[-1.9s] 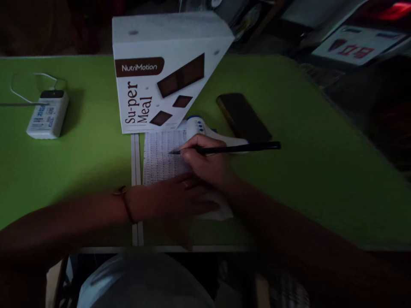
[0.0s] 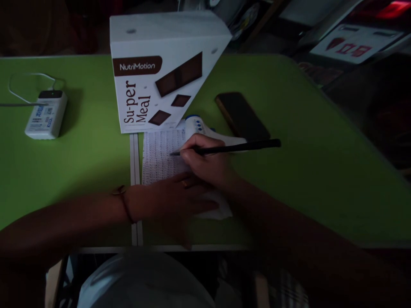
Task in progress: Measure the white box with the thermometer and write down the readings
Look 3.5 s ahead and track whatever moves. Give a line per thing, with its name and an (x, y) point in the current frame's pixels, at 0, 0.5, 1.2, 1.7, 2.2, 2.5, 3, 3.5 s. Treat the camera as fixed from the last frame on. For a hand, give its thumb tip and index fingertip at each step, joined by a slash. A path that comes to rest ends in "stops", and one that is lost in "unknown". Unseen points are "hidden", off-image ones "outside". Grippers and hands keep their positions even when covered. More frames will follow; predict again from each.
black pen: (226, 148) (187, 147) (187, 184) stops
white and blue infrared thermometer: (209, 133) (209, 133) (197, 134) (255, 116) (205, 127) (204, 127) (201, 128) (200, 129)
white Super Meal box: (164, 75) (164, 75) (156, 82) (180, 89) stops
left hand: (186, 233)/(213, 206) (231, 202)/(221, 199) (147, 121)/(132, 97) (162, 120)/(144, 105) (162, 122)/(148, 106) stops
right hand: (183, 151)/(185, 155) (179, 157)/(172, 157) (202, 147)/(198, 137) (219, 142)/(207, 126) (186, 139)/(181, 137) (184, 139)/(179, 137) (184, 143)/(177, 140) (181, 143)/(173, 137)

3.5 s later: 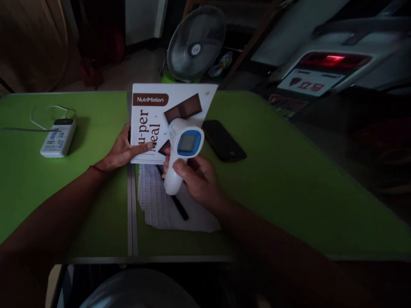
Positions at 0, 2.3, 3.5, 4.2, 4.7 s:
black pen: (174, 197) hidden (202, 165) (205, 165) (206, 164)
white and blue infrared thermometer: (181, 151) (200, 153) stops
white Super Meal box: (168, 122) (150, 112) stops
left hand: (156, 147)/(145, 132) (199, 226)/(209, 209) (195, 236)/(211, 208) stops

